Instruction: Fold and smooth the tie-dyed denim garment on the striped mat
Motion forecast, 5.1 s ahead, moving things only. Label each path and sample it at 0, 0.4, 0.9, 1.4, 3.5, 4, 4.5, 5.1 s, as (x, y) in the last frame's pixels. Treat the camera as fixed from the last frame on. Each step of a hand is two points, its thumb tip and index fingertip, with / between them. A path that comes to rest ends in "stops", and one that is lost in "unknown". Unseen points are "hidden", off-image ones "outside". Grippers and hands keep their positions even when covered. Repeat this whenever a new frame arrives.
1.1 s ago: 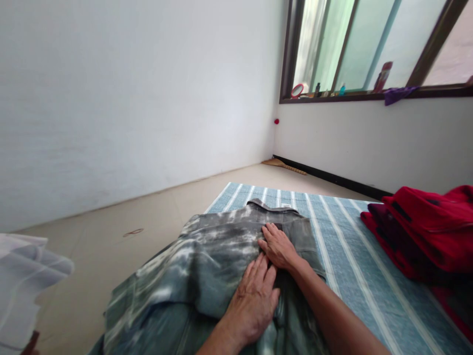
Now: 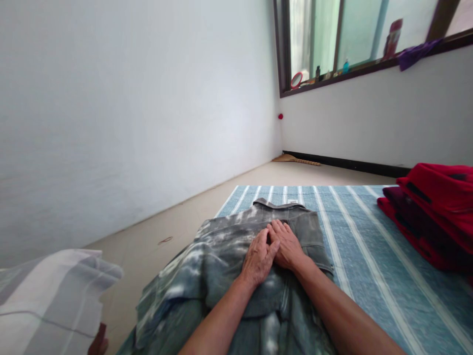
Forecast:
tie-dyed denim jacket: (244, 281) (247, 289) (245, 289) (243, 290) (241, 302) (247, 324) (243, 315) (245, 296)
left hand: (276, 241)/(272, 229) (202, 254)/(203, 243) unknown
right hand: (266, 242)/(267, 226) (254, 254)/(263, 233) unknown

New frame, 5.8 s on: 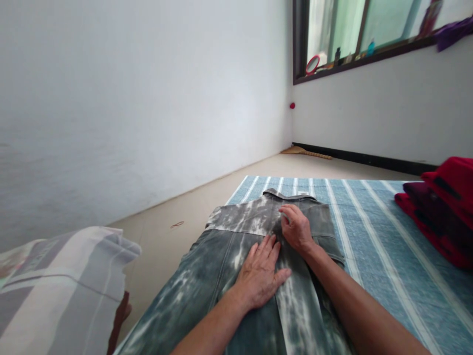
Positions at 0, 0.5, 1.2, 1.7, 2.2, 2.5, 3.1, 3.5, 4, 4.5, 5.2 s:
tie-dyed denim jacket: (253, 268) (253, 272) (259, 284) (260, 318) (254, 336) (254, 342) (247, 329) stops
right hand: (285, 219)/(275, 214) (274, 227)/(276, 216) (270, 232)/(277, 216) (272, 301)/(281, 264) outside/(296, 340) outside/(300, 345) outside outside outside outside outside

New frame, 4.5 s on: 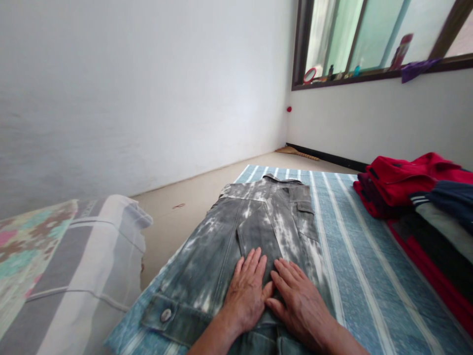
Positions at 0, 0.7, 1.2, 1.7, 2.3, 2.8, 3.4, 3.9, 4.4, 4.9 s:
left hand: (270, 283)/(267, 259) (269, 297)/(266, 269) (267, 295)/(266, 269) (266, 296)/(265, 268) (267, 297)/(265, 267) (268, 298)/(265, 268) (267, 299)/(265, 267) (267, 299)/(266, 268) (267, 299)/(265, 268) (263, 288)/(264, 266)

